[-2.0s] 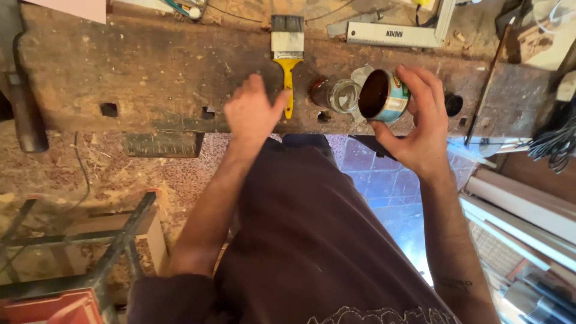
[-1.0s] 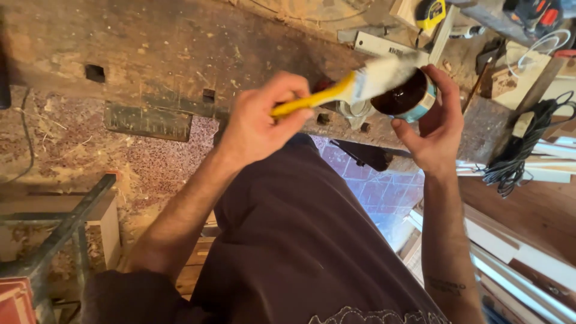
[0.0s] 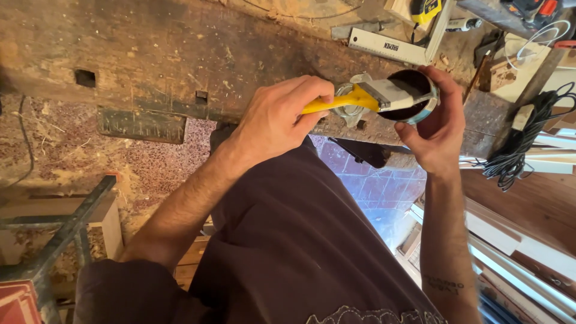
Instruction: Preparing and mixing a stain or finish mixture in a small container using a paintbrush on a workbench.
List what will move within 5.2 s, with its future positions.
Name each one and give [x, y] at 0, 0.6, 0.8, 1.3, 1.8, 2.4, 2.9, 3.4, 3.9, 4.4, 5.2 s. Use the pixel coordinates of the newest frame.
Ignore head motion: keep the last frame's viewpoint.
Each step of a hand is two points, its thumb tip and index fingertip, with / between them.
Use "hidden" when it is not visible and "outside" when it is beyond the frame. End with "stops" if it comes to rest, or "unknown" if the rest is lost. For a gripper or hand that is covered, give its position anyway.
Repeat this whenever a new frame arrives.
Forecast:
yellow-handled paintbrush: [362, 97] [364, 106] [369, 108] [360, 111] [353, 112] [359, 105] [369, 103] [369, 109] [369, 104] [361, 108] [339, 111]
small tin can with blue-green label: [409, 97] [412, 103] [412, 103] [406, 106] [399, 108] [398, 106] [400, 105] [400, 105] [400, 106] [399, 107] [394, 113]
left hand: [324, 109]/[333, 98] [321, 111]/[337, 115] [327, 109]/[343, 116] [319, 104]/[336, 116] [321, 111]/[325, 111] [313, 112]/[312, 108] [324, 111]/[327, 106] [323, 114]/[325, 112] [326, 114]/[326, 108] [318, 114]/[317, 110] [304, 114]/[304, 106]
right hand: [395, 120]/[433, 70] [391, 126]/[426, 76] [390, 127]/[425, 77] [392, 127]/[421, 81] [396, 132]/[411, 87] [393, 128]/[417, 83] [393, 127]/[421, 84] [393, 128]/[421, 83] [390, 128]/[420, 82] [390, 130]/[420, 84] [390, 133]/[412, 91]

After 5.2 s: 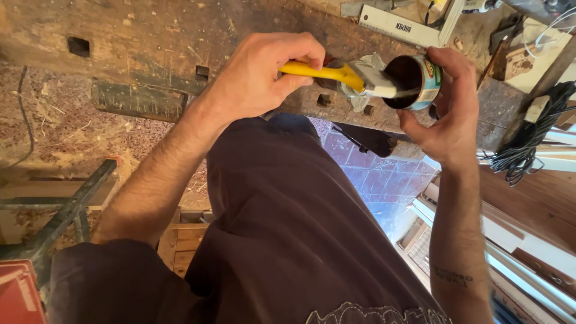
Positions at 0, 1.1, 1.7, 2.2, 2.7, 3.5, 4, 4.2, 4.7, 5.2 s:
yellow-handled paintbrush: [351, 78] [367, 78] [359, 75] [343, 76] [359, 74] [357, 73] [361, 71] [369, 74] [376, 76] [379, 75]
small tin can with blue-green label: [412, 82] [401, 83] [397, 78] [397, 77] [416, 82] [418, 88] [432, 90] [441, 90] [445, 86] [447, 95]
left hand: [313, 81]/[313, 70] [325, 70]/[329, 62] [313, 59]/[320, 58] [296, 68]/[300, 64] [312, 75]/[316, 65] [313, 79]/[314, 71] [319, 79]/[322, 69] [325, 83]/[329, 70] [332, 84]/[335, 71] [337, 83]/[343, 71]
right hand: [406, 106]/[434, 54] [397, 103]/[418, 54] [396, 104]/[409, 50] [391, 101]/[414, 48] [407, 105]/[441, 57] [410, 108]/[445, 68] [422, 113]/[456, 73] [438, 113]/[447, 75] [445, 110]/[446, 72] [437, 105]/[460, 84]

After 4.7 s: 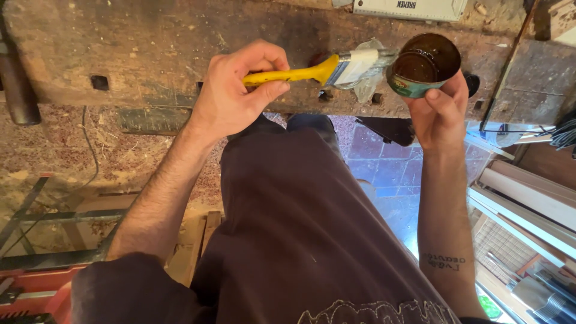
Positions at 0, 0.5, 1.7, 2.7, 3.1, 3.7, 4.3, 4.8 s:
yellow-handled paintbrush: [328, 70] [334, 68] [358, 83] [366, 88] [350, 82] [392, 71] [364, 84] [361, 89]
small tin can with blue-green label: [425, 66] [441, 74] [433, 71] stops
left hand: [289, 85]/[284, 72] [293, 83]/[293, 71] [295, 99]/[337, 86] [306, 99]/[345, 85] [284, 103]/[333, 80] [340, 77]/[383, 65] [295, 101]/[348, 86] [305, 101]/[346, 86]
right hand: [426, 91]/[426, 51] [431, 86]/[457, 59] [341, 86]/[368, 59] [340, 85]/[368, 64] [338, 84]/[368, 64] [343, 83]/[370, 64] [343, 86]/[368, 63] [342, 88]/[369, 64]

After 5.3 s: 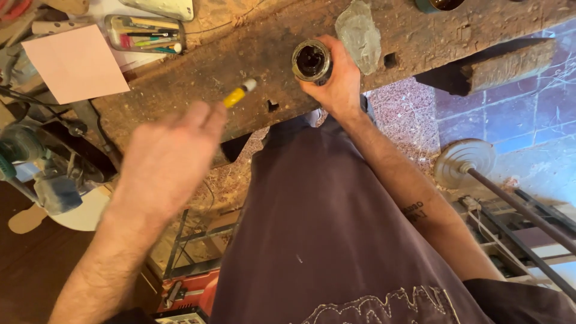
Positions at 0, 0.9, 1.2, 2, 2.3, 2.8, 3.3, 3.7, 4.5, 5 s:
yellow-handled paintbrush: [235, 96] [186, 48] [190, 54] [201, 116] [231, 101] [232, 86] [236, 101] [240, 103] [199, 66] [213, 101]
glass jar of dark finish: [311, 61] [293, 51] [284, 61] [290, 64] [293, 65] [294, 64] [300, 67] [292, 65] stops
left hand: [196, 148]/[224, 111] [208, 77]/[188, 58] [217, 81]/[192, 64] [205, 128]/[201, 124] [231, 111]/[218, 108] [234, 99]/[213, 97] [239, 118]/[225, 106] [223, 117]/[226, 117] [209, 90]/[195, 73] [217, 127]/[219, 109]
right hand: [300, 76]/[318, 42] [280, 78]/[287, 44] [268, 80]/[285, 46] [272, 84]/[289, 40] [277, 84]/[287, 42] [283, 82]/[296, 42] [290, 84]/[296, 44] [288, 83]/[296, 42] [277, 85]/[291, 44] [275, 81]/[290, 39]

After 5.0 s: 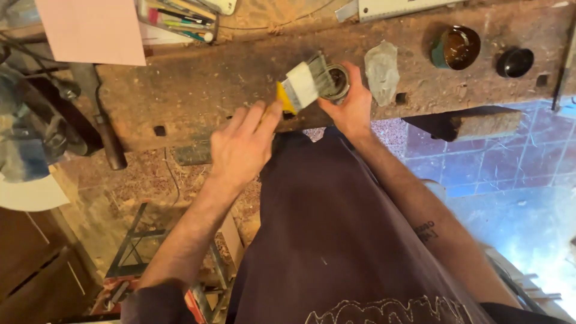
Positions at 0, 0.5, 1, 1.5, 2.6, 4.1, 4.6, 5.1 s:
yellow-handled paintbrush: [286, 97] [247, 50] [258, 61] stops
yellowish crumpled plastic film: [382, 73] [382, 73] [382, 73] [391, 73] [411, 98] [335, 83] stops
left hand: [271, 122]/[277, 106] [247, 72]/[240, 56] [269, 84]/[251, 67] [280, 112]/[267, 99] [406, 97]/[405, 94] [305, 87]/[307, 82] [301, 78]/[305, 77] [312, 68]/[312, 72]
right hand: [316, 93]/[340, 60] [316, 97]/[348, 57] [395, 104]/[406, 86] [411, 72]/[415, 68] [482, 119]/[439, 96] [352, 67]/[353, 65] [354, 66]/[356, 59] [351, 81]/[356, 60]

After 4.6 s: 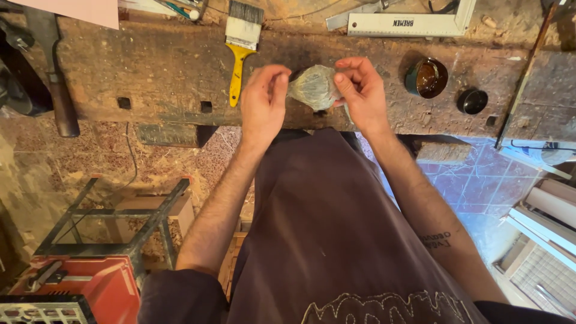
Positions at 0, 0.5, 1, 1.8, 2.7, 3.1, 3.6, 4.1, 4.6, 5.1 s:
clear crumpled plastic film: [348, 112] [348, 112] [348, 112] [348, 112] [348, 112] [348, 112] [348, 112] [348, 112] [348, 112] [374, 98]
left hand: [283, 75]/[288, 75] [296, 68]/[295, 72] [302, 68]/[297, 75] [290, 87]/[290, 91] [294, 95]/[290, 103] [290, 75]/[290, 81] [296, 72]/[294, 78] [295, 73]/[292, 74] [264, 84]/[260, 76] [281, 96]/[281, 88]
right hand: [336, 74]/[338, 68] [331, 88]/[339, 69] [328, 89]/[336, 70] [332, 89]/[338, 73] [294, 105]/[303, 67] [295, 104]/[304, 66] [296, 104]/[306, 65] [300, 106]/[314, 52] [362, 105]/[380, 91] [373, 111]/[379, 110]

